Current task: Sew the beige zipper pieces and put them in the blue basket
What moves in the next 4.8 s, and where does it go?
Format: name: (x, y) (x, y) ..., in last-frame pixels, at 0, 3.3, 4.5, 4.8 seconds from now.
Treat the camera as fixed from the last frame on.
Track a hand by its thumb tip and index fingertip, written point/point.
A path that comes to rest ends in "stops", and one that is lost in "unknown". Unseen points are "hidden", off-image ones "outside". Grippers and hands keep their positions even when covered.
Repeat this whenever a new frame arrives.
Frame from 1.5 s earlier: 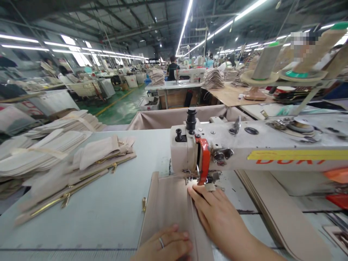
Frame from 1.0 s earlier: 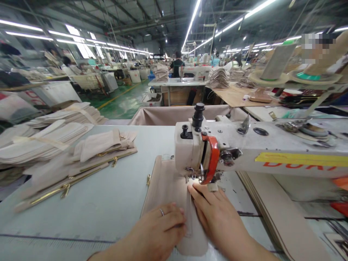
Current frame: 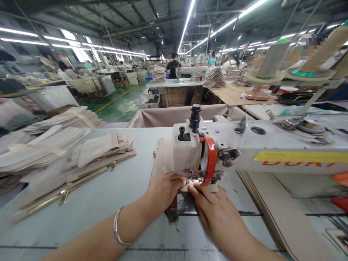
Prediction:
beige zippered fabric panel: (98, 149) (97, 147) (172, 228) (172, 228)
beige rounded fabric strip: (280, 209) (191, 223) (201, 243) (201, 243)
left hand: (180, 184)/(187, 187) (100, 149)/(100, 121) (182, 183)/(182, 185) (182, 180)/(182, 184)
right hand: (200, 202)/(189, 187) (207, 223)/(198, 219) (197, 203)/(188, 185) (198, 202)/(188, 184)

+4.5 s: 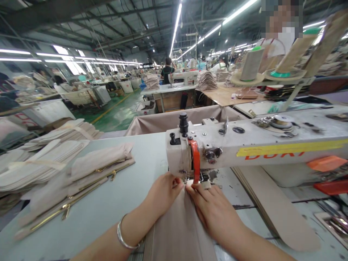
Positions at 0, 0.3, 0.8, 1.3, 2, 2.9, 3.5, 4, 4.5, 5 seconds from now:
beige zippered fabric panel: (174, 228) (174, 229) (176, 232) (168, 206) (166, 195) (163, 171) (162, 163) (161, 163) (159, 164) (154, 130)
beige rounded fabric strip: (202, 239) (202, 239) (204, 239) (203, 234) (198, 223) (187, 195) (185, 184) (184, 183) (184, 184) hidden
beige rounded fabric strip: (275, 203) (275, 203) (275, 203) (275, 203) (275, 203) (275, 203) (275, 203) (275, 203) (275, 203) (260, 185)
left hand: (181, 184)/(181, 187) (181, 182)/(181, 186) (185, 197)/(191, 193) (186, 235)/(195, 228) (186, 239)/(194, 237) (183, 193)/(190, 194) (179, 184)/(187, 184) (178, 182)/(186, 183) (178, 184)/(186, 183) (173, 178)/(174, 171)
right hand: (196, 202)/(186, 186) (197, 201)/(186, 185) (198, 202)/(188, 189) (199, 203)/(188, 193) (200, 201)/(189, 190) (198, 201)/(187, 189) (199, 200)/(189, 187) (197, 199)/(188, 187) (199, 200)/(201, 198) (263, 200)/(270, 180)

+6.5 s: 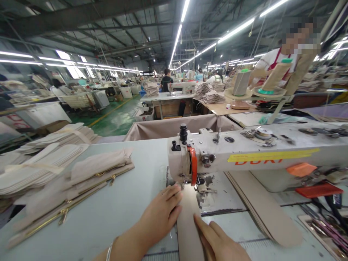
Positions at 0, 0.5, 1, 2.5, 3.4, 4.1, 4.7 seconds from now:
beige zippered fabric panel: (101, 162) (101, 162) (103, 162) (171, 231) (177, 235) (168, 209) (164, 184)
beige rounded fabric strip: (189, 225) hidden hidden (198, 241) (200, 243) (197, 232) (188, 206)
left hand: (179, 206)/(184, 195) (139, 176)/(148, 172) (102, 180)/(111, 174) (178, 187)/(179, 190) (180, 216)/(188, 208) (187, 249)/(191, 248) (179, 211)/(188, 212)

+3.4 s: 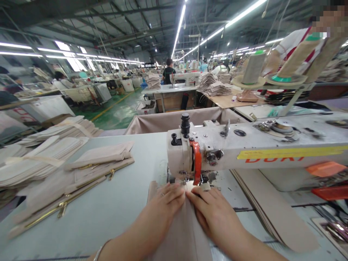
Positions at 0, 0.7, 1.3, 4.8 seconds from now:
beige zippered fabric panel: (177, 233) (168, 207) (164, 180) hidden
beige rounded fabric strip: (201, 243) (198, 232) (189, 204) hidden
left hand: (180, 213)/(189, 205) (188, 250)/(192, 248) (180, 209)/(189, 209) (173, 192)/(176, 182)
right hand: (198, 205)/(186, 194) (199, 202)/(187, 191) (197, 203)/(187, 191) (256, 198)/(265, 179)

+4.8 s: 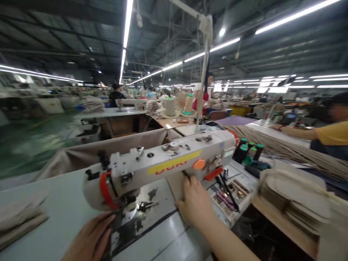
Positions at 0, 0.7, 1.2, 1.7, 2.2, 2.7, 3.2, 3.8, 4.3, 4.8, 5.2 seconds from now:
beige zippered fabric panel: (14, 214) (14, 214) (14, 214) (14, 214) (14, 214) (14, 214) (23, 251) outside outside outside outside
beige rounded fabric strip: (178, 187) (175, 188) (177, 188) (135, 258) outside outside (106, 259) outside outside outside outside
left hand: (108, 233)/(114, 218) (108, 231)/(115, 218) (151, 223)/(156, 222) (140, 258)/(139, 256) (116, 243)/(125, 225) (113, 240)/(123, 223) unknown
right hand: (180, 199)/(184, 182) (179, 195)/(184, 183) (182, 191)/(186, 178) (159, 257)/(148, 241) (141, 239)/(131, 227) (139, 236)/(133, 228) (134, 238)/(130, 228) (139, 229)/(126, 225) (135, 232)/(124, 225) (137, 229)/(124, 218) (135, 232)/(124, 222)

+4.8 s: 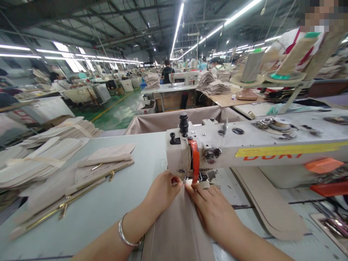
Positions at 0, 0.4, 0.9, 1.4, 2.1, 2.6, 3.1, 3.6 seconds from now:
beige zippered fabric panel: (173, 231) (177, 232) (175, 232) (167, 209) (166, 185) (163, 170) (160, 161) (161, 161)
beige rounded fabric strip: (201, 239) (201, 239) (202, 240) (199, 231) (193, 210) (187, 197) (183, 185) (184, 184)
left hand: (180, 182)/(181, 185) (185, 199)/(190, 194) (181, 213)/(191, 201) (187, 256)/(194, 246) (181, 223)/(192, 214) (179, 197)/(189, 196) (178, 183)/(184, 185) (176, 182)/(184, 184)

